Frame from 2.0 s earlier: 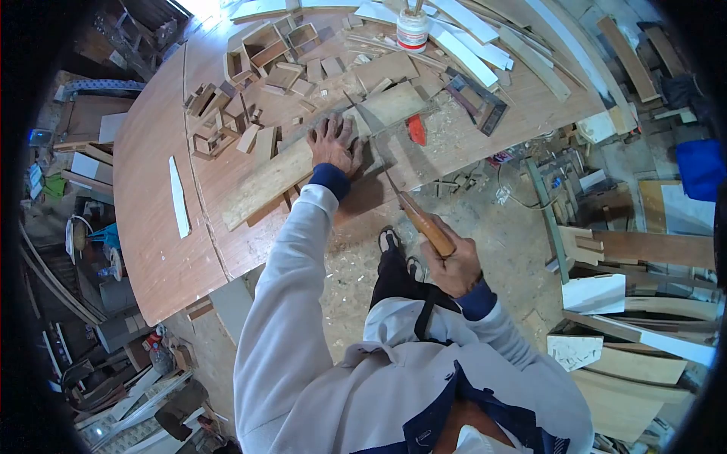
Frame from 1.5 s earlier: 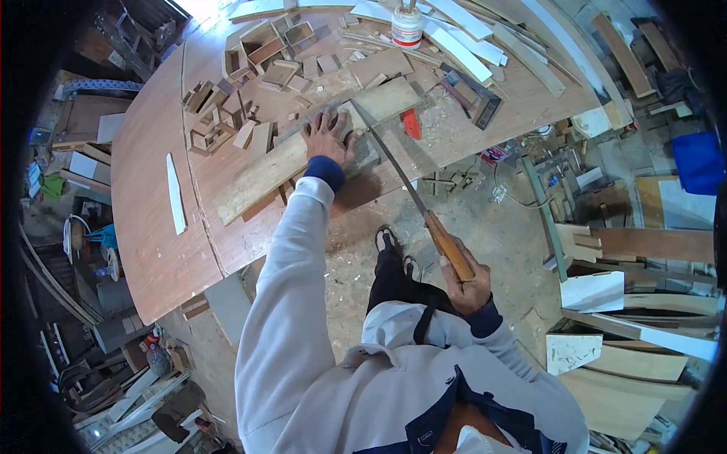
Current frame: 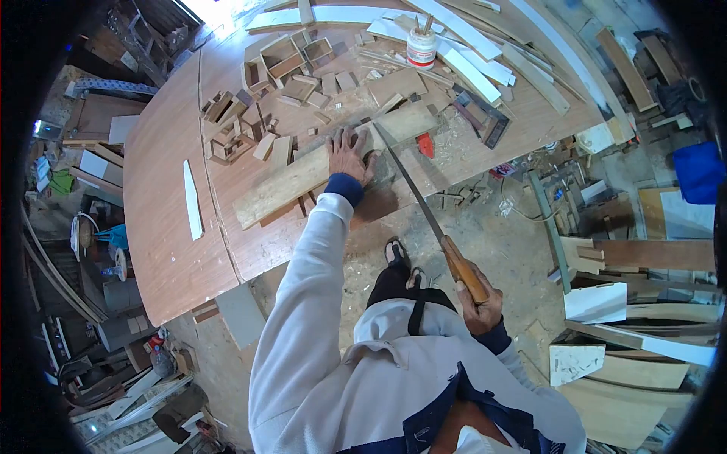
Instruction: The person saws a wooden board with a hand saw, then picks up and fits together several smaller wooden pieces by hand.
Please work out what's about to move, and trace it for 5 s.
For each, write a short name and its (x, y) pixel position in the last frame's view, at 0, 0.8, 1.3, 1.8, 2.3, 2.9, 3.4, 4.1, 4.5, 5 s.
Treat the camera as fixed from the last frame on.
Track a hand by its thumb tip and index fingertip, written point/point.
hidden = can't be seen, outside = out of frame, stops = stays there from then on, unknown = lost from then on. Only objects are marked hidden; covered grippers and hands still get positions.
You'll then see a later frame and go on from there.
hand saw with wooden handle: (433, 222) (419, 205) (420, 216) (430, 226) (427, 206) (429, 208) (433, 219) (423, 201) (421, 202) (407, 180)
left hand: (376, 153)/(365, 128) (372, 156)/(363, 130) (371, 155)/(366, 131) (373, 155)/(362, 129) (358, 144)/(358, 127) (352, 138)/(353, 132) (355, 141)/(353, 137) stops
right hand: (461, 284)/(468, 261) (447, 267)/(455, 240) (441, 277)/(447, 253) (452, 287)/(460, 265) (453, 269)/(460, 244) (457, 272)/(465, 248) (460, 285)/(469, 259) (448, 261)/(455, 233) (445, 262)/(454, 231) (430, 241)/(435, 212)

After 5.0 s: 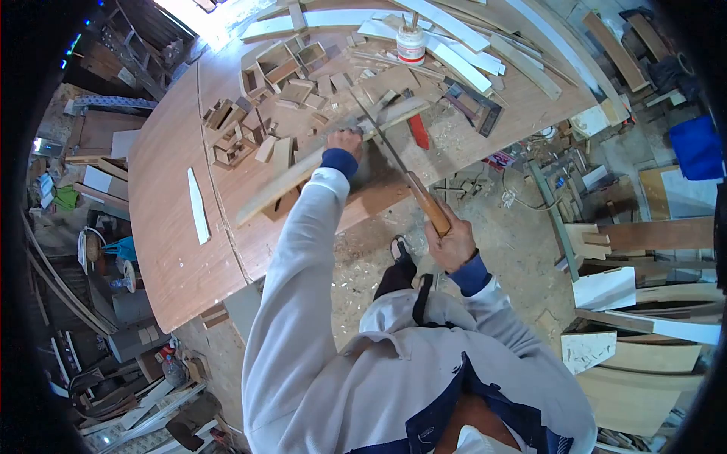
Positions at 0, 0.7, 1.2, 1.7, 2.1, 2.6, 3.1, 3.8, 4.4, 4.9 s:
hand saw with wooden handle: (403, 169) (412, 178) (417, 193) (428, 191) (431, 197) (433, 205) (442, 218) (448, 222) (436, 215) (437, 214)
long pale wooden board: (329, 153) (331, 156) (337, 164) (336, 165) (335, 171) stops
left hand: (353, 141)/(352, 135) (356, 142)/(353, 138) (367, 166)/(351, 129) (370, 154)/(349, 119) (372, 149)/(358, 130) (374, 152)/(358, 134) (376, 156)/(363, 139) (376, 136)/(367, 142) (378, 138)/(367, 143) (381, 146)/(372, 144)
right hand: (429, 226)/(433, 199) (439, 243)/(443, 217) (445, 251)/(449, 226) (458, 253)/(462, 230) (463, 262)/(466, 238) (465, 268)/(470, 243) (475, 280)/(478, 256) (479, 281)/(485, 257) (465, 273)/(470, 246) (465, 276)/(471, 247)

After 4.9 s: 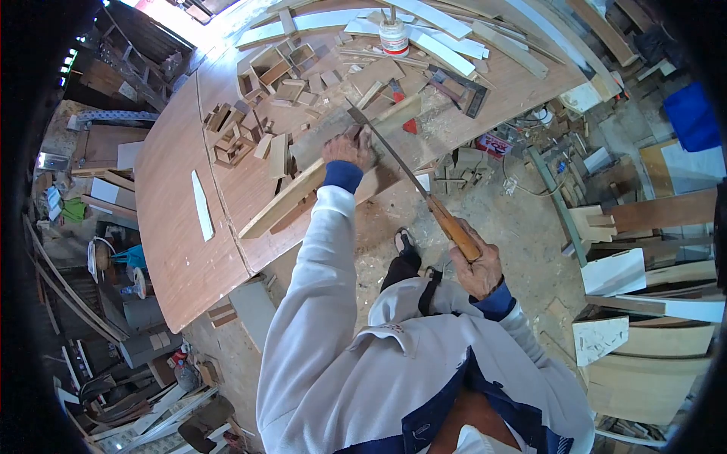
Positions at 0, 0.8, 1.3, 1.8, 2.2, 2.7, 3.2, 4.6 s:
hand saw with wooden handle: (420, 187) (429, 198) (431, 194) (435, 203) (418, 179) (418, 183) (398, 160) (395, 163)
left hand: (367, 132)/(360, 132) (364, 124)/(354, 130) (362, 125)/(352, 133) (364, 123)/(354, 129) (364, 124)/(355, 130) (363, 128)/(357, 131) (355, 129)/(340, 118) (356, 126)/(345, 120)
right hand: (453, 247)/(458, 219) (464, 253)/(467, 228) (465, 254)/(468, 226) (473, 267)/(475, 240) (453, 232)/(454, 207) (454, 240)/(457, 214) (430, 211)/(434, 184) (422, 214)/(430, 189)

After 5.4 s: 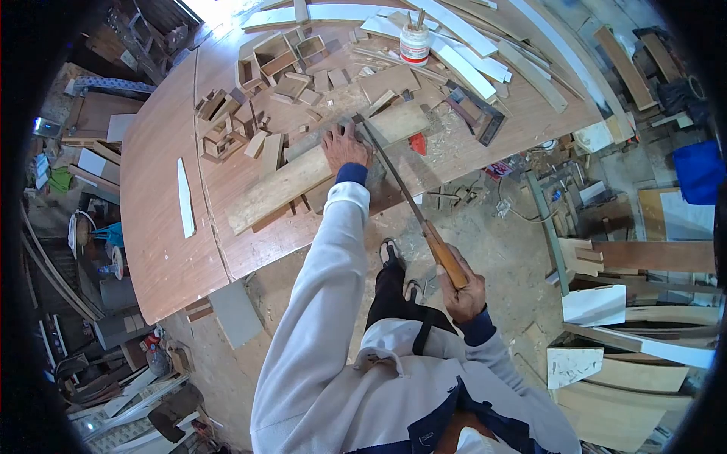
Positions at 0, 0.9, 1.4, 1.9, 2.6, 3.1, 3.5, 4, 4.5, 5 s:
hand saw with wooden handle: (417, 211) (419, 216) (397, 181) (397, 182) (405, 196) (411, 210) (391, 172) (393, 176) (400, 195) (397, 189)
right hand: (440, 273)/(450, 245) (443, 280)/(451, 254) (416, 236)/(426, 210) (419, 243)/(428, 215) (427, 255)/(436, 230) (434, 272)/(442, 247) (412, 226)/(423, 201) (414, 232)/(423, 207) (422, 253)/(432, 226) (415, 249)/(426, 224)

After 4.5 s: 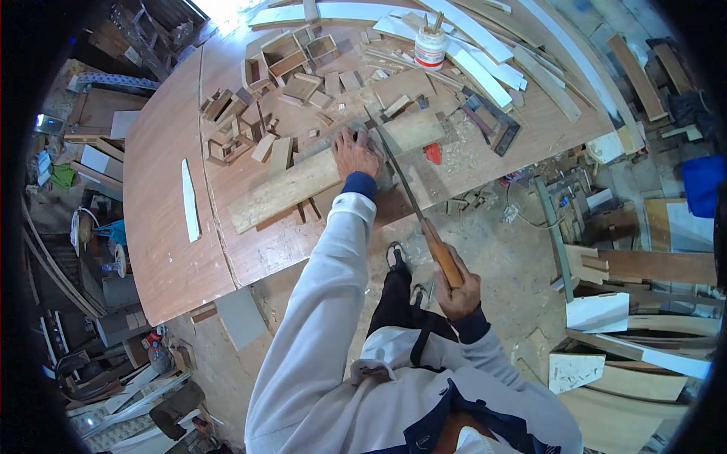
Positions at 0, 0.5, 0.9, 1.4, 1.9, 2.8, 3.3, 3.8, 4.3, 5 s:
hand saw with wooden handle: (417, 209) (412, 202) (420, 217) (401, 178) (421, 217) (427, 221) (418, 211) (418, 206) (430, 231) (418, 208)
right hand: (437, 269)/(448, 242) (429, 264)/(441, 238) (442, 282)/(449, 256) (422, 238)/(436, 213) (439, 280)/(450, 251) (445, 281)/(454, 256) (440, 273)/(450, 245) (437, 267)/(446, 244) (450, 297)/(462, 268) (437, 269)/(445, 241)

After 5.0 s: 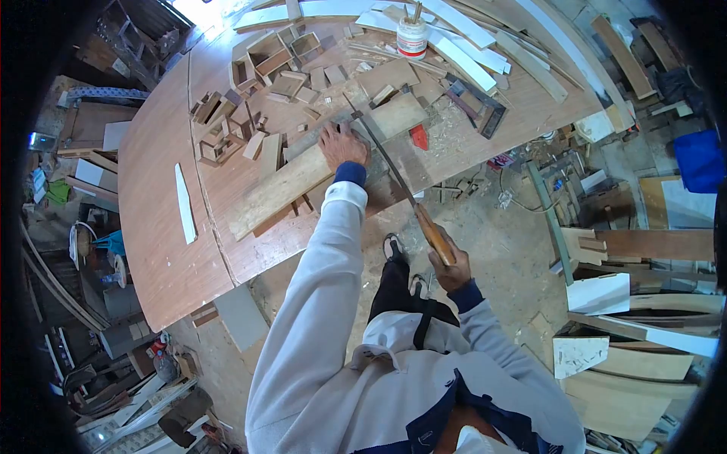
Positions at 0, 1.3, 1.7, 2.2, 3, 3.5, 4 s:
hand saw with wooden handle: (408, 193) (418, 203) (421, 209) (424, 213) (407, 188) (410, 200) (416, 206)
right hand: (430, 252)/(437, 225) (446, 261)/(453, 235) (448, 270)/(457, 244) (451, 274)/(460, 247) (431, 244)/(439, 220) (430, 258)/(440, 233) (437, 262)/(446, 238)

